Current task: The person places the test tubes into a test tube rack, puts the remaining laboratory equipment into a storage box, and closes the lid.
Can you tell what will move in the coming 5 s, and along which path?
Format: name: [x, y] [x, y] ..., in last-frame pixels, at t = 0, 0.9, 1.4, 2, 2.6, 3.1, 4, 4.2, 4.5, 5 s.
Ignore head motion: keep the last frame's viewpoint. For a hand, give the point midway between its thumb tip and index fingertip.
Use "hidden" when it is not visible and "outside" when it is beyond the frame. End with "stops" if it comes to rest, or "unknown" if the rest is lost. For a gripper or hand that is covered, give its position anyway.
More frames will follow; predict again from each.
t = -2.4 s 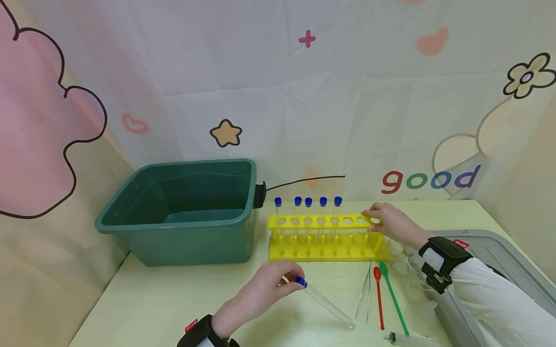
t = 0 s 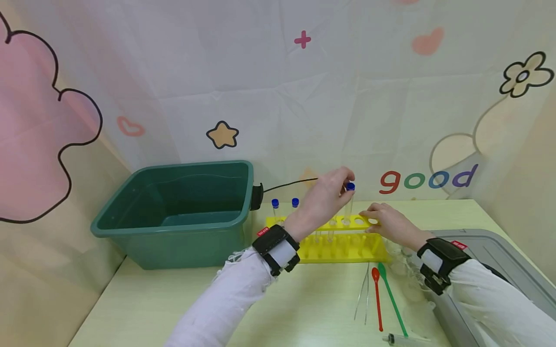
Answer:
clear test tube with blue cap: [348, 210] [347, 221] [345, 223] [346, 224] [346, 224] [346, 224] [342, 218] [342, 215] [343, 214] [350, 210]
yellow test tube rack: [327, 240] [327, 240] [327, 240] [327, 240] [327, 240] [327, 240] [324, 236] [324, 233] [326, 232] [332, 229]
left hand: [353, 187] [352, 197] [350, 200] [347, 216] [296, 238] [288, 241] [287, 231] [288, 231] [291, 232] [301, 230]
right hand: [362, 221] [362, 222] [362, 221] [362, 222] [362, 222] [361, 222] [357, 215] [356, 212] stops

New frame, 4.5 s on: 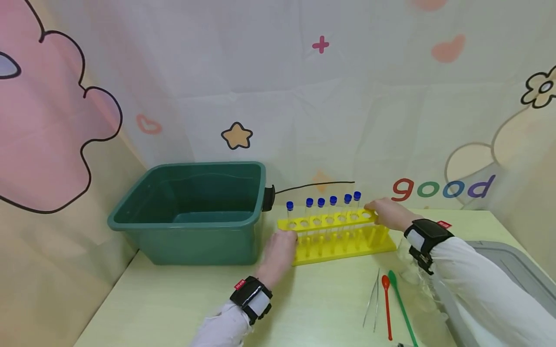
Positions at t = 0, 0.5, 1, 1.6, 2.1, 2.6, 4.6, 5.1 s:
clear test tube with blue cap: [354, 219] [361, 215] [373, 210] [382, 209] [388, 206] [394, 204] [445, 195] [448, 193]
yellow test tube rack: [336, 236] [343, 234] [357, 229] [364, 227] [370, 224] [376, 223] [424, 212] [428, 211]
green plastic storage box: [194, 212] [194, 212] [194, 212] [194, 212] [194, 212] [194, 212] [201, 214] [219, 218]
left hand: [301, 235] [311, 233] [325, 230] [332, 228] [313, 228] [245, 216] [257, 229] [277, 235]
right hand: [368, 215] [368, 215] [349, 228] [350, 225] [356, 222] [363, 221] [405, 209] [408, 208]

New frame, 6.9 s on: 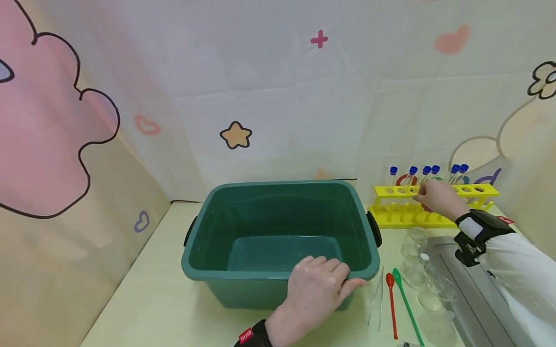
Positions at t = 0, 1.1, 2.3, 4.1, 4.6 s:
left hand: [349, 278] [358, 286] [218, 203] [216, 211] [216, 210]
right hand: [410, 198] [352, 199] [351, 203] [404, 233] [403, 231]

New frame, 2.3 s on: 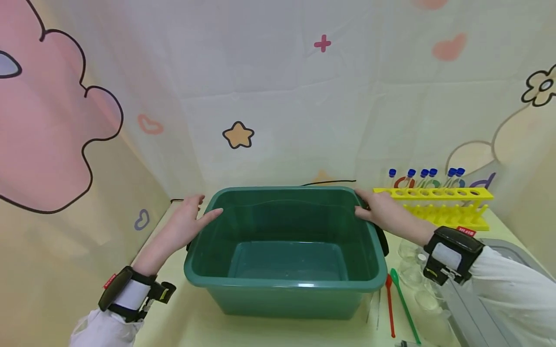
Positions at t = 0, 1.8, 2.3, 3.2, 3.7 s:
small clear glass bottle: [410, 248] [410, 248] [408, 244] [395, 187] hidden
right hand: [351, 203] [402, 233] [401, 232] [390, 176] unknown

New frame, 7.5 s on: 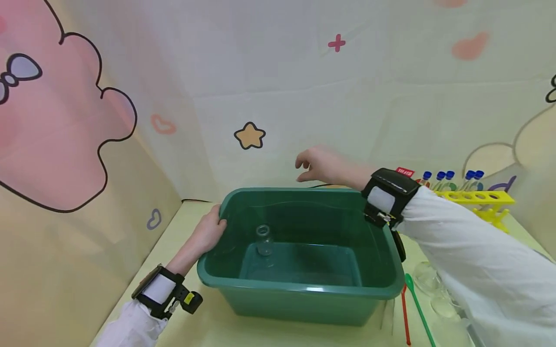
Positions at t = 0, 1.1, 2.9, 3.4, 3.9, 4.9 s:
round glass alcohol lamp: [427, 277] [427, 277] hidden hidden [343, 187] [265, 253]
right hand: [300, 177] [410, 200] unknown

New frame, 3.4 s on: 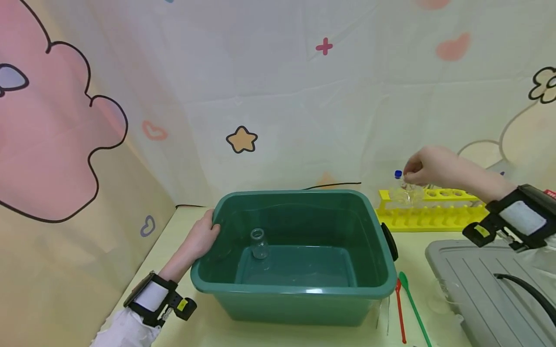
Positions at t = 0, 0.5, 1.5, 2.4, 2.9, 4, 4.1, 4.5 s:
round glass alcohol lamp: hidden [333, 188] [259, 256] [257, 265] stops

